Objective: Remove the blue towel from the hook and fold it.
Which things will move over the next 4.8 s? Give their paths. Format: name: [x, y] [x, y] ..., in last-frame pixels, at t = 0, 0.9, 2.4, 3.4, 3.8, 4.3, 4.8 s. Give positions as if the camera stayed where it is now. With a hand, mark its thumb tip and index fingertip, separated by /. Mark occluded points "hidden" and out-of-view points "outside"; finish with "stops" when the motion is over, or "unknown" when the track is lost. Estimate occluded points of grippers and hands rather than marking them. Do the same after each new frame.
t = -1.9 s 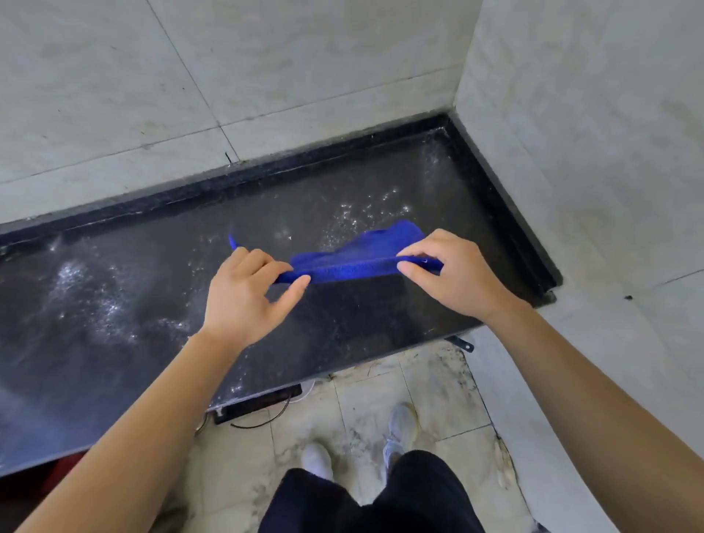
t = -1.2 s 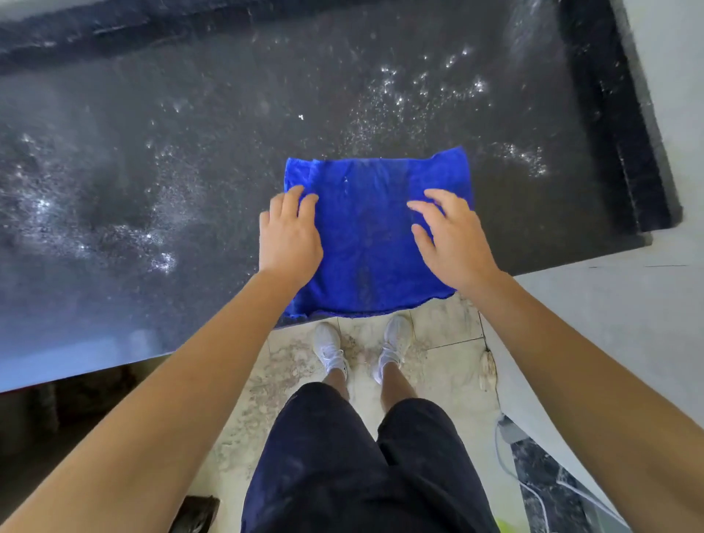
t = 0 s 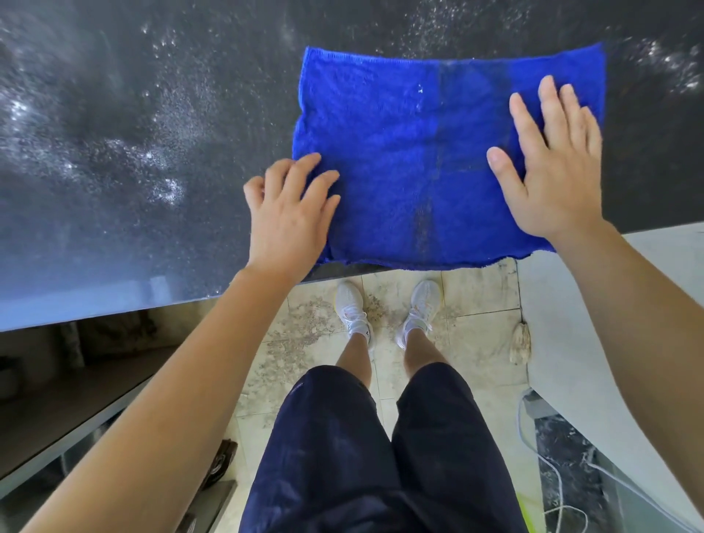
blue towel: [442, 159] [436, 166] [412, 164] [357, 165] [365, 165] [384, 135] [376, 181]
left hand: [329, 190]/[324, 170] [381, 142]/[339, 83] [408, 222]/[417, 211] [294, 239]/[280, 206] [312, 73]/[286, 21] [325, 26]/[324, 8] [302, 201]/[314, 187]
right hand: [502, 146]/[527, 93] [511, 158]/[530, 107] [528, 36]/[538, 5] [389, 185]/[391, 147] [437, 66]/[442, 89] [481, 26]/[491, 16] [453, 211]/[441, 202]

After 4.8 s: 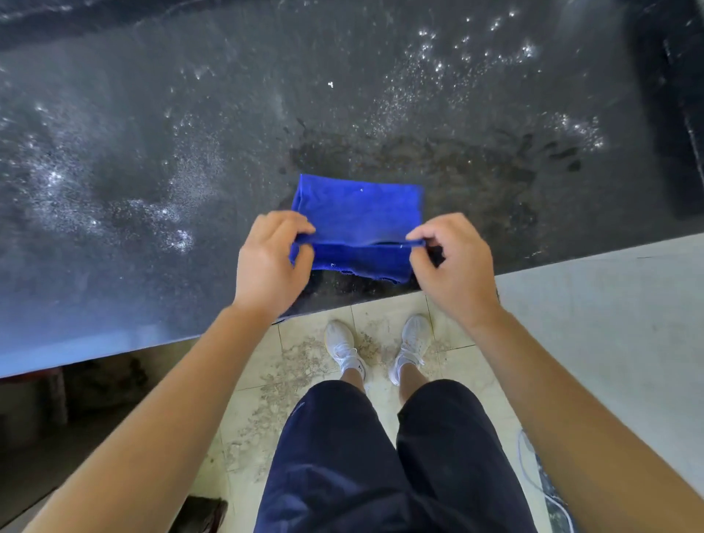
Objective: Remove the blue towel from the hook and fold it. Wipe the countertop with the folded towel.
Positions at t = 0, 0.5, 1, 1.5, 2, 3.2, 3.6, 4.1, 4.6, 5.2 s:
blue towel: [357, 225] [362, 233] [356, 230] [351, 226] [310, 230] [511, 194] outside [596, 192] [626, 55] [572, 203]
left hand: [296, 243]/[306, 232] [334, 226]/[329, 199] [362, 251]/[355, 234] [389, 272]/[385, 269] [279, 261]/[277, 259] [374, 261]/[370, 229] [475, 231]/[466, 187] [511, 199]/[488, 162] [510, 208]/[487, 164] [484, 201]/[477, 166]
right hand: [422, 247]/[412, 239] [389, 246]/[395, 207] [411, 208]/[415, 186] [407, 205]/[414, 202] [298, 181]/[297, 169] [521, 195]/[519, 183] outside [553, 210]/[583, 179] [595, 79]/[595, 61] [549, 240]/[548, 209]

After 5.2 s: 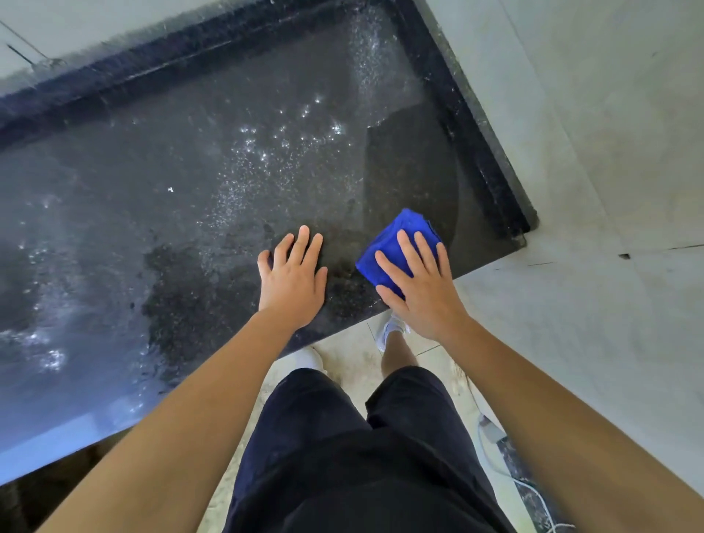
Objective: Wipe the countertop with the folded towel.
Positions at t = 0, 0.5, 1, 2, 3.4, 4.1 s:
blue towel: [398, 251] [345, 135] [446, 237] [420, 247] [386, 58] [373, 107]
left hand: [321, 267]/[313, 236] [321, 264]/[314, 234] [322, 266]/[315, 236] [294, 284]/[289, 261] [315, 137]/[295, 116] [291, 98]/[269, 74]
right hand: [385, 287]/[385, 258] [328, 167]/[329, 141] [430, 269]/[432, 241] [411, 284]/[408, 255] [366, 82]/[372, 56] [357, 139]/[360, 114]

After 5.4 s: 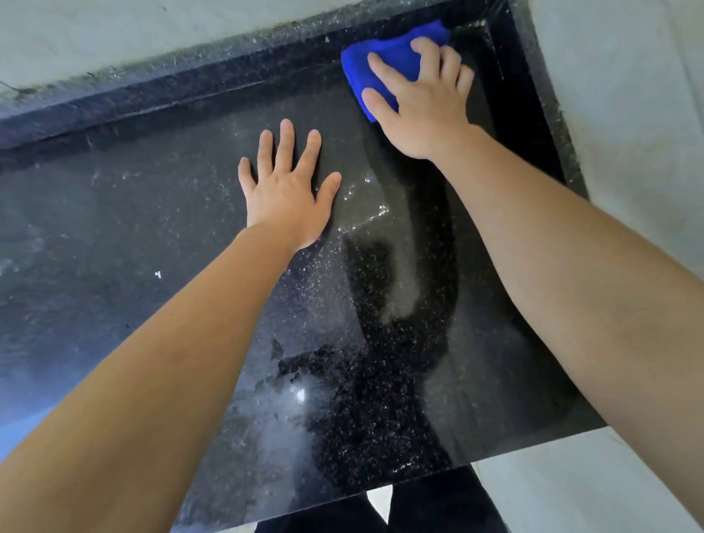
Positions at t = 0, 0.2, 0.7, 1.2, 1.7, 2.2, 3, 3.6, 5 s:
blue towel: [396, 68] [396, 131] [347, 119] [323, 99] [320, 180] [299, 152] [241, 116] [344, 286] [290, 266]
left hand: [332, 172]/[310, 132] [331, 173]/[311, 134] [241, 217]/[223, 181] [241, 215]/[223, 178] [241, 215]/[223, 178] [241, 215]/[224, 178] [195, 230]/[171, 194] stops
right hand: [374, 92]/[378, 59] [380, 164]/[381, 134] [328, 156]/[329, 115] [299, 137]/[304, 100] [302, 217]/[301, 179] [282, 189]/[284, 151] [223, 149]/[226, 107] [324, 323]/[330, 280] [268, 305]/[278, 263]

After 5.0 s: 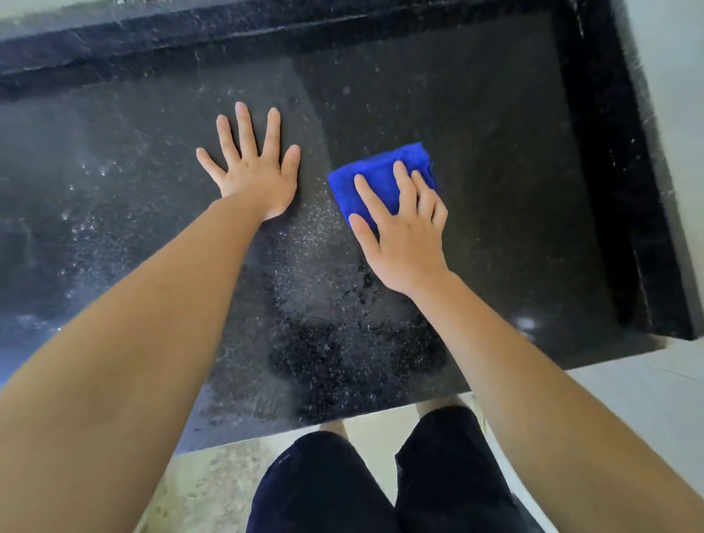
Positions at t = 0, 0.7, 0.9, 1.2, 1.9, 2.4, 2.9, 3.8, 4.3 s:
blue towel: [382, 186] [326, 89] [323, 84] [396, 249] [344, 151] [379, 301] [343, 216] [269, 184] [288, 189]
left hand: [291, 148]/[270, 112] [280, 192]/[244, 151] [279, 192]/[245, 151] [280, 191]/[245, 151] [278, 191]/[245, 152] [279, 193]/[245, 151] [236, 191]/[219, 162] [239, 255]/[204, 218] [235, 254]/[203, 217]
right hand: [360, 220]/[366, 185] [301, 118]/[308, 81] [300, 119]/[307, 82] [373, 283]/[380, 246] [314, 182]/[325, 144] [355, 336]/[364, 298] [316, 250]/[325, 208] [247, 218]/[252, 178] [266, 229]/[273, 190]

